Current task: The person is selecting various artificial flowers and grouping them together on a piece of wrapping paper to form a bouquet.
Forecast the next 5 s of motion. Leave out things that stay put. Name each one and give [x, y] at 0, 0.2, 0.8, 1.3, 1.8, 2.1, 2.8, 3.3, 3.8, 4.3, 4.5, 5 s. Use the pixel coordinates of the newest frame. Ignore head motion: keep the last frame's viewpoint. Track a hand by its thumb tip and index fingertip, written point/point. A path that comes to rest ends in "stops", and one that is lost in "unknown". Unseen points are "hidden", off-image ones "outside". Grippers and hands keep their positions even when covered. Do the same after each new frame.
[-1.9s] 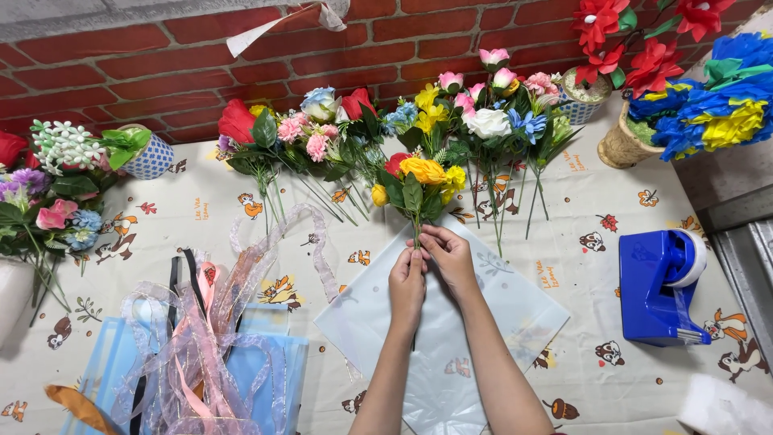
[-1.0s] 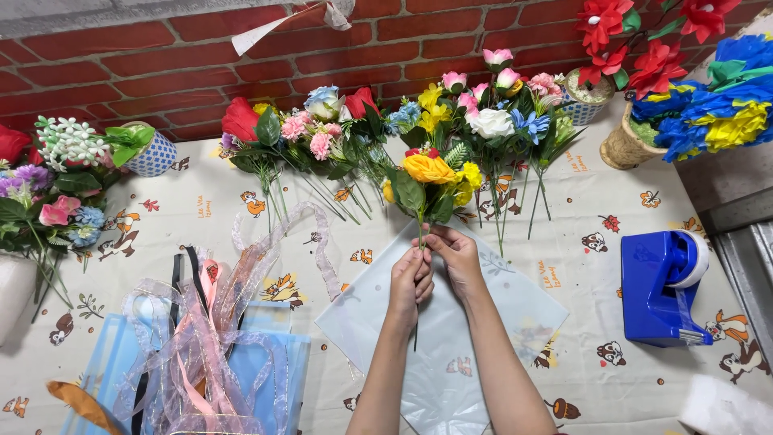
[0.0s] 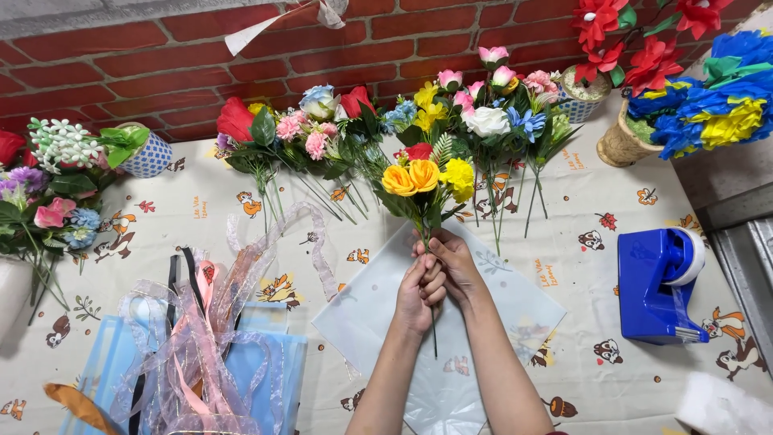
bouquet with red rose and yellow flowers: [423, 185] [432, 187] [433, 186] [437, 188] [439, 185] [438, 185] [420, 183] stops
left hand: [425, 254]/[427, 263] [434, 259]/[436, 270] [436, 260]/[445, 263] [441, 259]/[451, 261] [443, 255]/[453, 260] [443, 254]/[451, 262] [431, 248]/[440, 254] stops
right hand: [424, 234]/[422, 234] [434, 237]/[431, 238] [439, 236]/[426, 235] [441, 231]/[431, 236] [448, 233]/[436, 234] [445, 232]/[433, 231] [486, 221]/[483, 198] [496, 224]/[504, 206] [506, 214]/[512, 199] [518, 221]/[528, 212] [525, 226]/[539, 213] [546, 217]/[541, 205]

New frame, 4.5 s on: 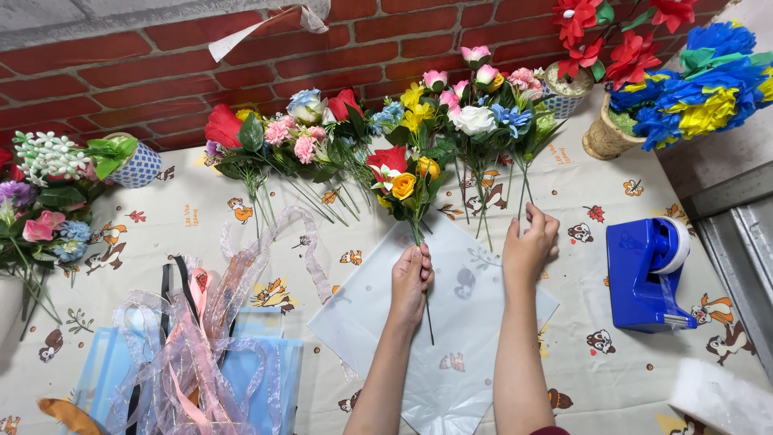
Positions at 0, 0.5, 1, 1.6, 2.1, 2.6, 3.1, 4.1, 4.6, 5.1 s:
bouquet with red rose and yellow flowers: [406, 184] [406, 185] [407, 186] [388, 187] [318, 207] [321, 208] [324, 216] [423, 199] [430, 190] [425, 190]
pale green lily stem: [541, 126] [541, 128] [537, 144] [424, 139] [326, 174] [330, 167] [331, 183] [448, 165] [447, 163] [442, 161]
left hand: [417, 248]/[427, 253] [417, 249]/[427, 254] [418, 249]/[428, 254] [411, 244]/[422, 238] [377, 240]/[388, 234] [387, 241]/[393, 239] [391, 244]/[401, 249] [435, 252]/[448, 264] [434, 250]/[442, 258] [428, 249]/[439, 259]
right hand: [515, 222]/[528, 209] [534, 213]/[529, 202] [479, 248]/[476, 220] [435, 285]/[420, 279] [418, 287]/[405, 274] [418, 272]/[417, 261] [427, 236]/[423, 240] [433, 243]/[440, 239] [427, 231]/[431, 232] [424, 236]/[424, 235]

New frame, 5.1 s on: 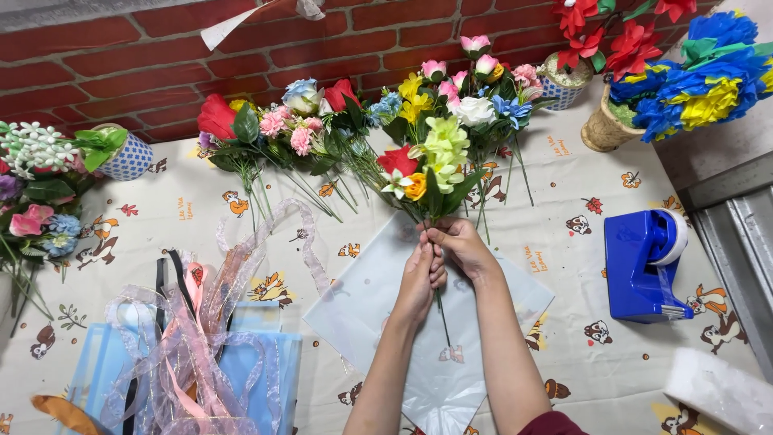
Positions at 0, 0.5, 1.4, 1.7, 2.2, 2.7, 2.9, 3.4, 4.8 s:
bouquet with red rose and yellow flowers: [425, 181] [437, 184] [412, 224] [408, 220] [416, 226] [410, 219] [413, 219] [407, 221] [475, 237]
pale green lily stem: [443, 151] [471, 159] [437, 192] [435, 191] [444, 197] [433, 192] [435, 190] [431, 190] [515, 200]
left hand: [429, 241]/[439, 251] [431, 254]/[438, 259] [421, 295]/[428, 296] [419, 290]/[427, 290] [424, 296]/[435, 300] [422, 295]/[435, 298] [424, 291]/[436, 295] [420, 293]/[429, 298] [460, 313]/[474, 316]
right hand: [424, 227]/[425, 226] [425, 227]/[428, 237] [429, 307]/[419, 295] [425, 296]/[416, 283] [423, 300]/[417, 294] [429, 296]/[418, 289] [432, 295]/[420, 287] [435, 290]/[421, 284] [467, 297]/[459, 307]

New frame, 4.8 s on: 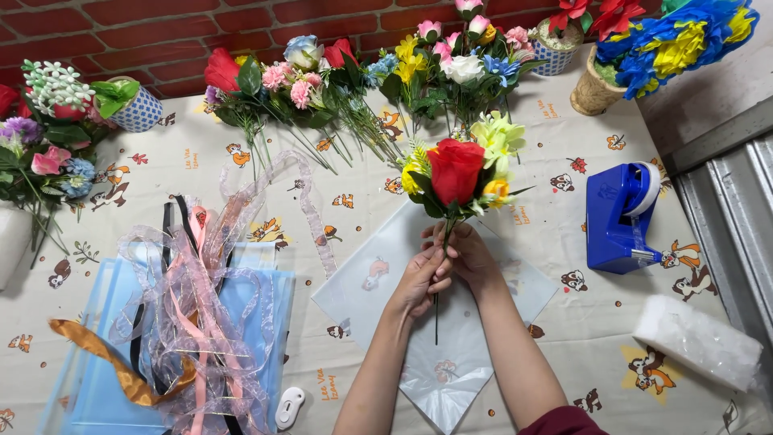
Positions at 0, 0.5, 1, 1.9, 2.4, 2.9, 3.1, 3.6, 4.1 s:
bouquet with red rose and yellow flowers: [459, 176] [426, 168] [431, 170] [423, 170] stops
pale green lily stem: [496, 140] [451, 133] [453, 136] [445, 138] stops
blue tape dispenser: [621, 219] [621, 219] [621, 219] [621, 219] [621, 219] [617, 215] [617, 197] [544, 189] [544, 191]
left hand: [442, 248]/[455, 251] [430, 238]/[434, 248] [433, 241]/[439, 245] [429, 238]/[436, 245] stops
right hand: [449, 233]/[442, 243] [433, 220]/[428, 228] [427, 220]/[423, 225] [418, 224]/[416, 222] [627, 197]/[624, 188] [608, 242]/[672, 229] [606, 229]/[663, 216] [539, 216]/[590, 195] [567, 200]/[569, 210]

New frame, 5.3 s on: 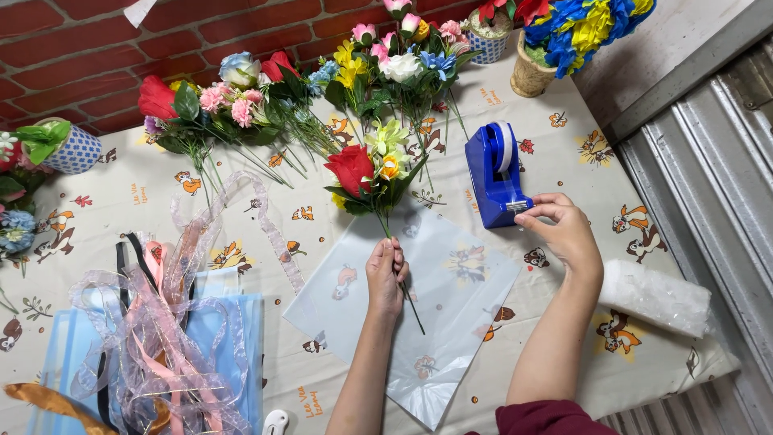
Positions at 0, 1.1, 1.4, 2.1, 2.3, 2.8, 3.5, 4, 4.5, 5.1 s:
bouquet with red rose and yellow flowers: [370, 175] [375, 173] [379, 170] [378, 169] [376, 171] [385, 173] [398, 196] [391, 192] stops
pale green lily stem: [388, 141] [390, 140] [397, 133] [398, 129] [398, 130] [406, 142] [423, 168] [410, 162] [405, 157] [411, 157]
left hand: [388, 240]/[397, 246] [390, 239]/[400, 246] [393, 239]/[403, 245] [394, 238]/[405, 246] [393, 238]/[403, 246] [396, 242]/[405, 255] [420, 275]/[410, 281] [414, 269]/[405, 278] [410, 265]/[401, 274] [410, 264]/[403, 274]
right hand: [519, 220]/[522, 217] [426, 217]/[413, 221] [394, 232]/[390, 205] [386, 230]/[402, 206] [391, 229]/[404, 207] [392, 237]/[402, 211] [403, 258]/[403, 253] [404, 256]/[401, 241] [401, 253]/[399, 231] [403, 252]/[401, 231]

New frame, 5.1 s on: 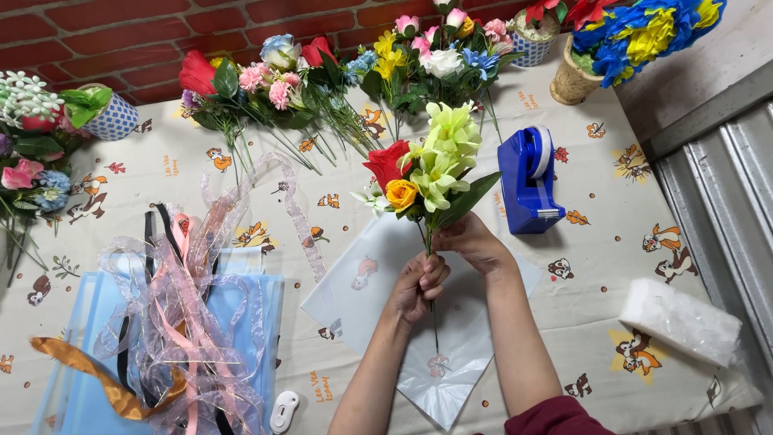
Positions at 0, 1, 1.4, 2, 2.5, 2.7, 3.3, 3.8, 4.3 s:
bouquet with red rose and yellow flowers: [420, 182] [411, 174] [407, 170] [398, 169] [401, 166] [404, 165] [411, 165] [407, 159] [403, 157]
pale green lily stem: [446, 153] [430, 142] [435, 137] [418, 132] [421, 134] [425, 132] [435, 132] [429, 118] [415, 118]
left hand: [433, 261]/[425, 270] [420, 240]/[422, 254] [419, 238]/[425, 251] [416, 235]/[424, 244] [418, 237]/[427, 246] [419, 237]/[427, 246] [424, 236]/[433, 247] [420, 244]/[429, 251] [420, 240]/[424, 241]
right hand: [427, 249]/[428, 227] [419, 235]/[434, 218] [422, 236]/[437, 225] [426, 235]/[432, 223] [430, 239]/[429, 224] [425, 230]/[428, 218] [420, 233]/[423, 229] [414, 234]/[412, 236] [411, 229]/[409, 220]

